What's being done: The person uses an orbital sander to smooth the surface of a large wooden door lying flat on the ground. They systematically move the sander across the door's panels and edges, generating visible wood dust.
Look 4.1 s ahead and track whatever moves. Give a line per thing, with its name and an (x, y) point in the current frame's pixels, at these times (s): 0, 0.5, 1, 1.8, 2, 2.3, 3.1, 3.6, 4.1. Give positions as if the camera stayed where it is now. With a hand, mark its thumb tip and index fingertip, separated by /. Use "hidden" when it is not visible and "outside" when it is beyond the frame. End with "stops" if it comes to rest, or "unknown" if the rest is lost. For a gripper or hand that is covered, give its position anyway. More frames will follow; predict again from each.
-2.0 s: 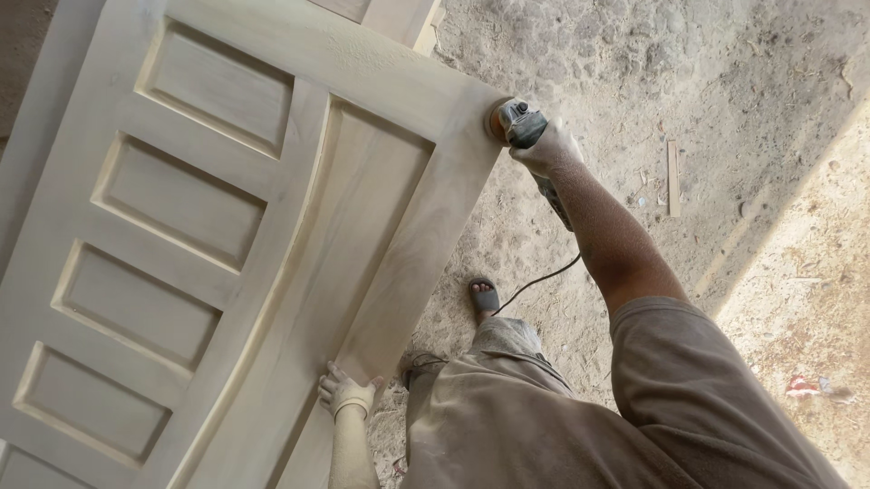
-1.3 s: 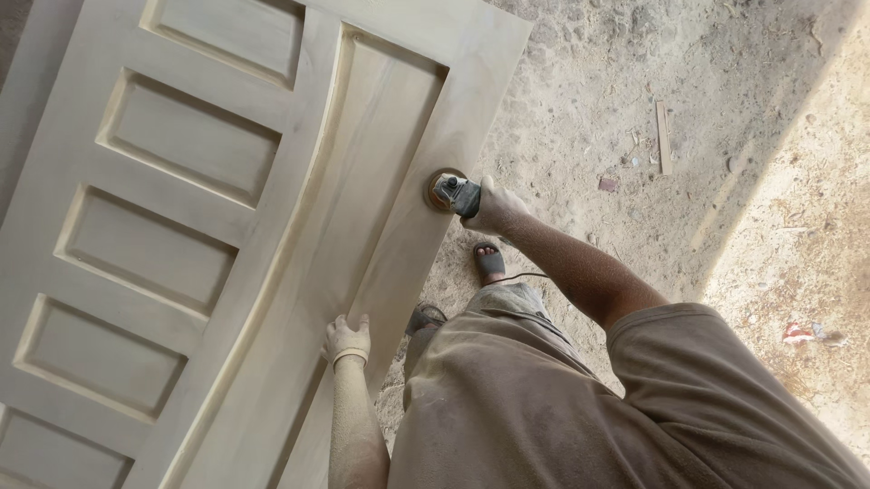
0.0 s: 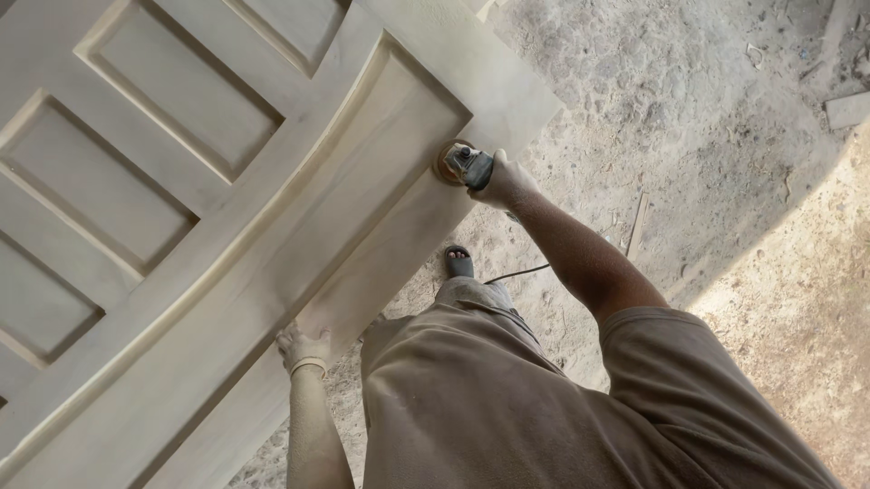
teal corded disc sander: (477, 173) (558, 77) (458, 167) (377, 327) (426, 265) (504, 172) (561, 170) (466, 254) (364, 354)
left hand: (328, 329)/(290, 322) (387, 281)/(356, 262) (353, 289)/(325, 269) (309, 381)/(296, 380) (336, 362)/(311, 352) (371, 324)/(334, 311) (388, 319)/(347, 307) (379, 353)/(344, 326) outside
right hand: (474, 196)/(495, 171) (540, 85)/(573, 66) (455, 193)/(482, 168) (384, 349)/(400, 317) (428, 288)/(448, 262) (495, 196)/(523, 173) (548, 191)/(579, 167) (462, 279)/(484, 245) (353, 375)/(375, 333)

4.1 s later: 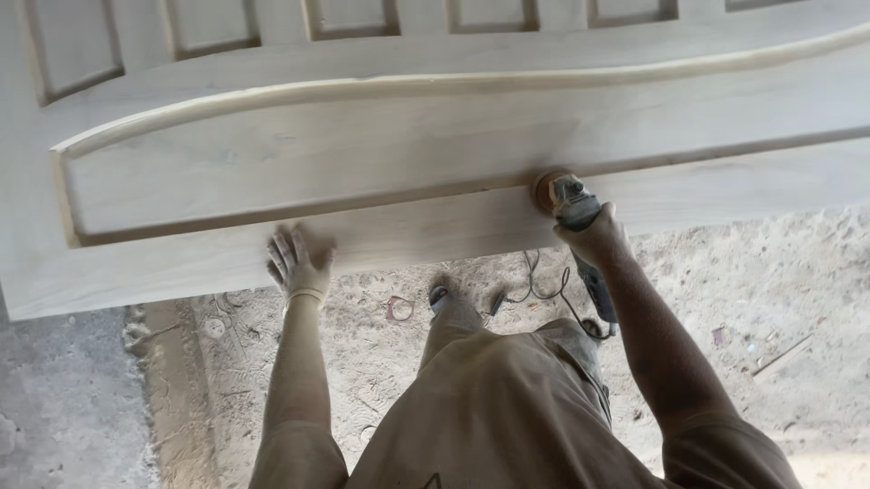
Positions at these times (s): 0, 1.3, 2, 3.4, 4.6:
teal corded disc sander: (578, 220) (344, 212) (212, 202) (451, 215) (666, 211)
left hand: (336, 241)/(290, 221) (244, 215)/(221, 185) (131, 242)/(149, 240) (316, 220)/(248, 197) (453, 215)/(409, 172)
right hand: (558, 227)/(598, 213) (328, 228)/(364, 207) (203, 229)/(235, 194) (432, 233)/(472, 224) (640, 223)/(679, 225)

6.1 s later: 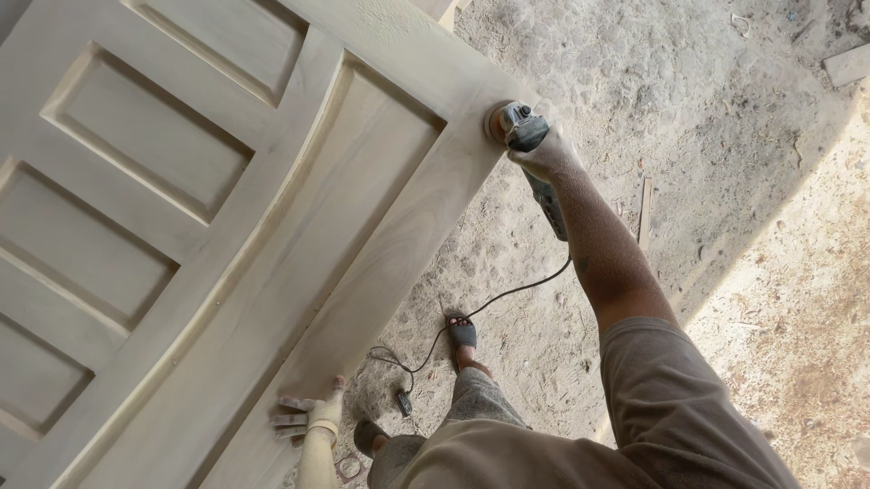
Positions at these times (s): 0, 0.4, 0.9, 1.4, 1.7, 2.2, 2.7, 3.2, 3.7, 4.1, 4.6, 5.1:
teal corded disc sander: (527, 141) (472, 252) (439, 341) (403, 389) (383, 427) outside outside outside outside outside outside outside
left hand: (342, 370)/(273, 400) (336, 385)/(268, 407) (331, 462)/(300, 429) outside outside outside outside outside outside outside outside outside
right hand: (509, 159)/(549, 132) (463, 274)/(491, 247) (430, 367)/(457, 331) (397, 420)/(427, 381) (373, 458)/(405, 413) outside outside outside outside outside outside outside/(371, 487)

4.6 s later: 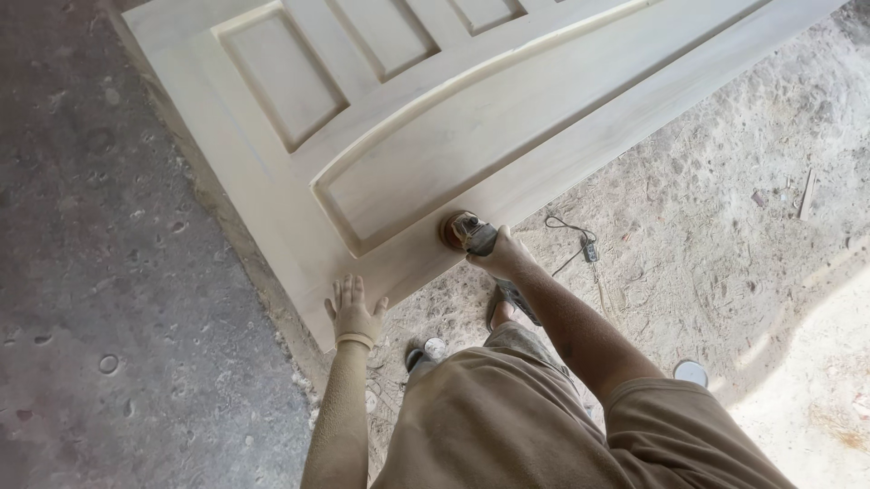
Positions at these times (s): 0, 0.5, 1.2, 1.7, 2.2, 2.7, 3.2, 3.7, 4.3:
teal corded disc sander: (480, 240) (586, 200) (561, 120) (547, 94) (533, 98) (505, 112) (590, 90) (605, 79) (579, 88)
left hand: (383, 295)/(356, 274) (420, 290)/(385, 265) (433, 225)/(373, 199) (450, 229)/(385, 200) (453, 227)/(388, 195) (451, 226)/(387, 194) (446, 234)/(384, 197) (446, 236)/(383, 198) (443, 240)/(381, 201)
right hand: (468, 261)/(498, 240) (569, 212)/(598, 199) (600, 92)/(568, 93) (585, 71)/(551, 73) (572, 71)/(539, 75) (547, 84)/(516, 88) (635, 75)/(600, 73) (648, 59)/(614, 59) (623, 67)/(588, 70)

